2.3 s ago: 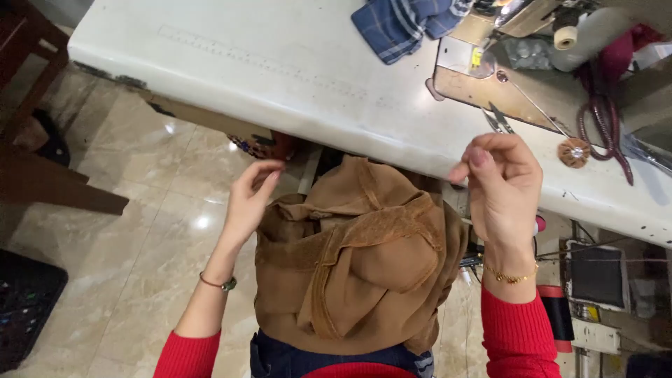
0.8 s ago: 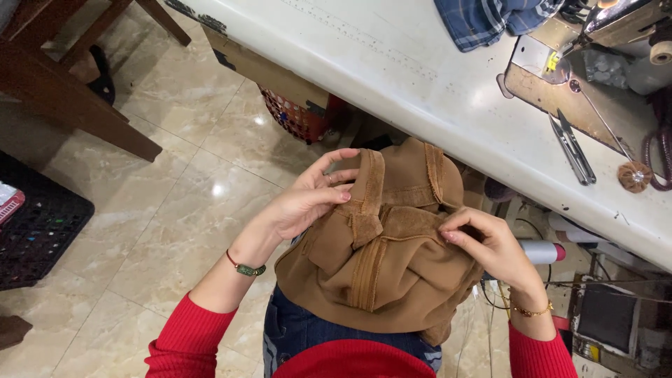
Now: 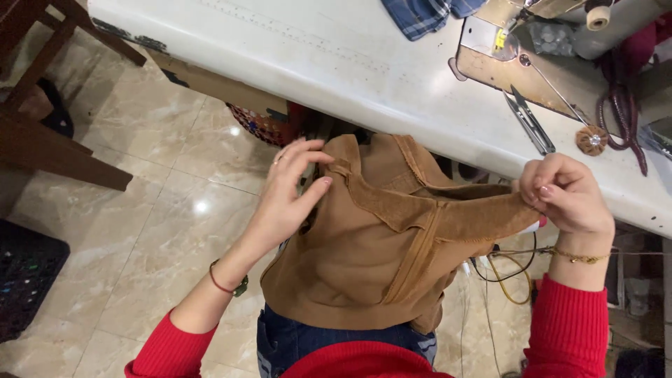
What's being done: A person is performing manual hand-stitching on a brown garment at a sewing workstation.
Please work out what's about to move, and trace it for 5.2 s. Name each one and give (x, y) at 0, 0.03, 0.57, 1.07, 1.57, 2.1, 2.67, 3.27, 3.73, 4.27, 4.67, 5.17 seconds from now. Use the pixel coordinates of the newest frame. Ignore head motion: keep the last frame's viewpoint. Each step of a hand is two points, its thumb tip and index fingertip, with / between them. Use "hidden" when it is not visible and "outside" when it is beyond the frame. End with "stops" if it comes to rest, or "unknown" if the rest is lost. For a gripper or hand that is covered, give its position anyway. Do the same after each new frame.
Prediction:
brown garment: (373, 236) (374, 236) (388, 236) (384, 238) (386, 228) (377, 230) (375, 247) (394, 254) (407, 169) (380, 243) (375, 240) (381, 224)
left hand: (326, 179)/(331, 164) (332, 178)/(336, 163) (390, 233)/(378, 227) (350, 318)/(334, 307) (385, 284)/(376, 273) (432, 214)/(413, 198) (439, 300)/(439, 244) (456, 208)/(476, 180) outside (365, 180)/(359, 167) (334, 248)/(335, 240) (384, 203)/(382, 207)
right hand: (541, 192)/(542, 192) (540, 191)/(540, 190) (571, 195)/(574, 194) (508, 255)/(502, 257) unknown

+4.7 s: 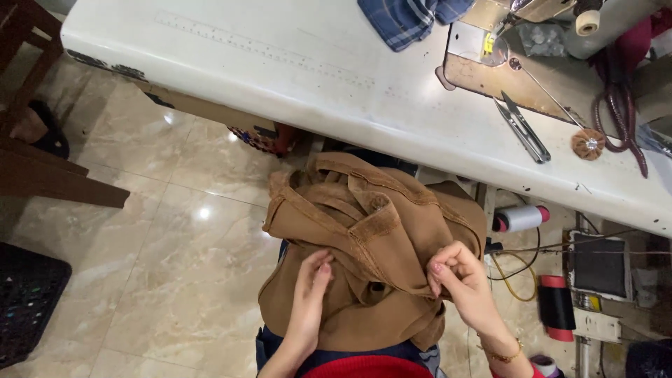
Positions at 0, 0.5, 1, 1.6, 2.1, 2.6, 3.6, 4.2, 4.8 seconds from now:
brown garment: (368, 252) (369, 242) (376, 247) (371, 232) (366, 241) (373, 241) stops
left hand: (325, 263)/(327, 254) (368, 224)/(367, 227) (384, 204)/(380, 199) (416, 185)/(408, 188) (391, 198)/(384, 185) (390, 192)/(384, 180) (392, 192)/(384, 180) (389, 199)/(382, 187) (394, 198)/(387, 185)
right hand: (436, 261)/(436, 267) (444, 241)/(449, 242) (422, 208)/(422, 205) (448, 233)/(452, 246) (415, 198)/(419, 197) (408, 196)/(409, 190) (405, 193)/(406, 188) (411, 197)/(410, 189) (412, 195)/(410, 189)

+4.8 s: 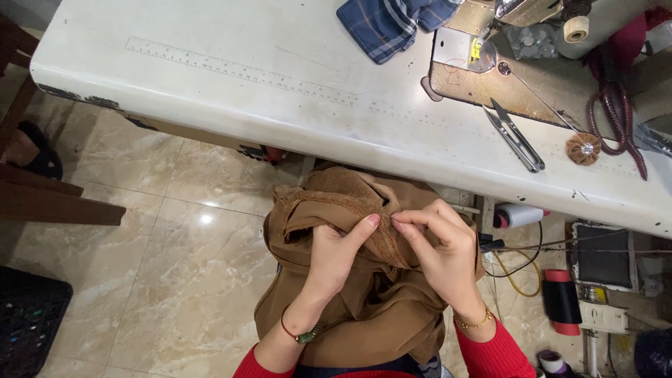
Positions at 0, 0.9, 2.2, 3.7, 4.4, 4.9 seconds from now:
sewing needle with thread: (387, 216) (389, 218) (390, 215) (390, 211) (567, 170) (503, 175)
left hand: (379, 222)/(372, 207) (379, 223)/(372, 205) (381, 216)/(375, 200) (387, 225)/(375, 221) (372, 218)/(363, 218) (369, 220)/(362, 208)
right hand: (396, 221)/(393, 216) (394, 220)/(395, 217) (394, 220)/(394, 215) (401, 211)/(397, 213) (567, 177)/(565, 171) (500, 178)/(505, 178)

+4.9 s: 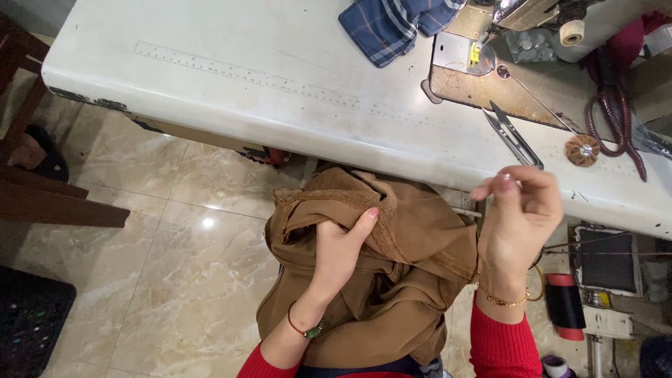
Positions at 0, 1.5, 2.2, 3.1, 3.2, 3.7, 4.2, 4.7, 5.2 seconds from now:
sewing needle with thread: (503, 175) (388, 210) (390, 211) (395, 209) (395, 209) (389, 211) (412, 222) (534, 198) (408, 208)
left hand: (371, 221)/(365, 209) (377, 214)/(368, 199) (377, 218)/(370, 204) (389, 217)/(381, 211) (393, 219)/(383, 213) (395, 220)/(387, 218) (396, 223)/(385, 217) (378, 217)/(372, 213) (380, 214)/(373, 203)
right hand: (500, 178)/(505, 178) (392, 210)/(391, 207) (396, 214)/(393, 211) (403, 209)/(415, 202) (404, 208)/(417, 203) (393, 218)/(391, 212) (426, 225)/(421, 223) (542, 200)/(525, 200) (414, 210)/(412, 205)

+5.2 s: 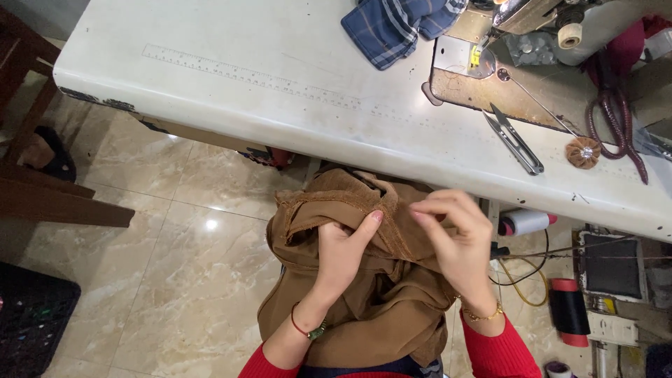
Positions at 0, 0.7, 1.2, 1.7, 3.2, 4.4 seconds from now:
sewing needle with thread: (407, 208) (386, 212) (387, 213) (387, 213) (420, 226) (387, 214)
left hand: (380, 214)/(373, 204) (376, 214)/(372, 206) (377, 219)/(372, 208) (380, 217)/(376, 215) (385, 219)/(365, 255) (377, 221)/(375, 231)
right hand: (413, 210)/(412, 205) (396, 215)/(390, 211) (394, 213)/(392, 211) (391, 212)/(390, 211) (436, 232)/(427, 231) (395, 224)/(390, 217)

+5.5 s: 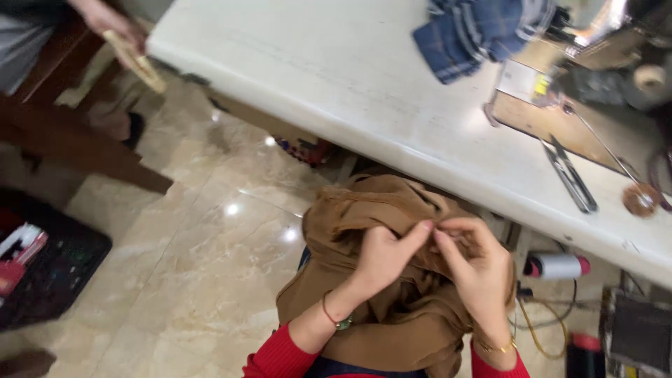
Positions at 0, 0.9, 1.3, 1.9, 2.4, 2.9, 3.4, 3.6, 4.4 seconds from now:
brown garment: (388, 278) (365, 278) (366, 278) (370, 280) (391, 278) stops
sewing needle with thread: (435, 226) (445, 233) (447, 239) (460, 218) (506, 203) (579, 208) (435, 229) stops
left hand: (426, 224)/(423, 243) (430, 233)/(422, 244) (430, 231)/(403, 255) (439, 237)/(428, 253) (425, 237)/(417, 234) (416, 234)/(411, 227) (420, 230)/(413, 217) stops
right hand: (438, 235)/(441, 228) (448, 241)/(456, 230) (453, 247)/(458, 231) (466, 223)/(463, 226) (511, 206)/(506, 208) (581, 211)/(581, 212) (442, 239)/(439, 230) stops

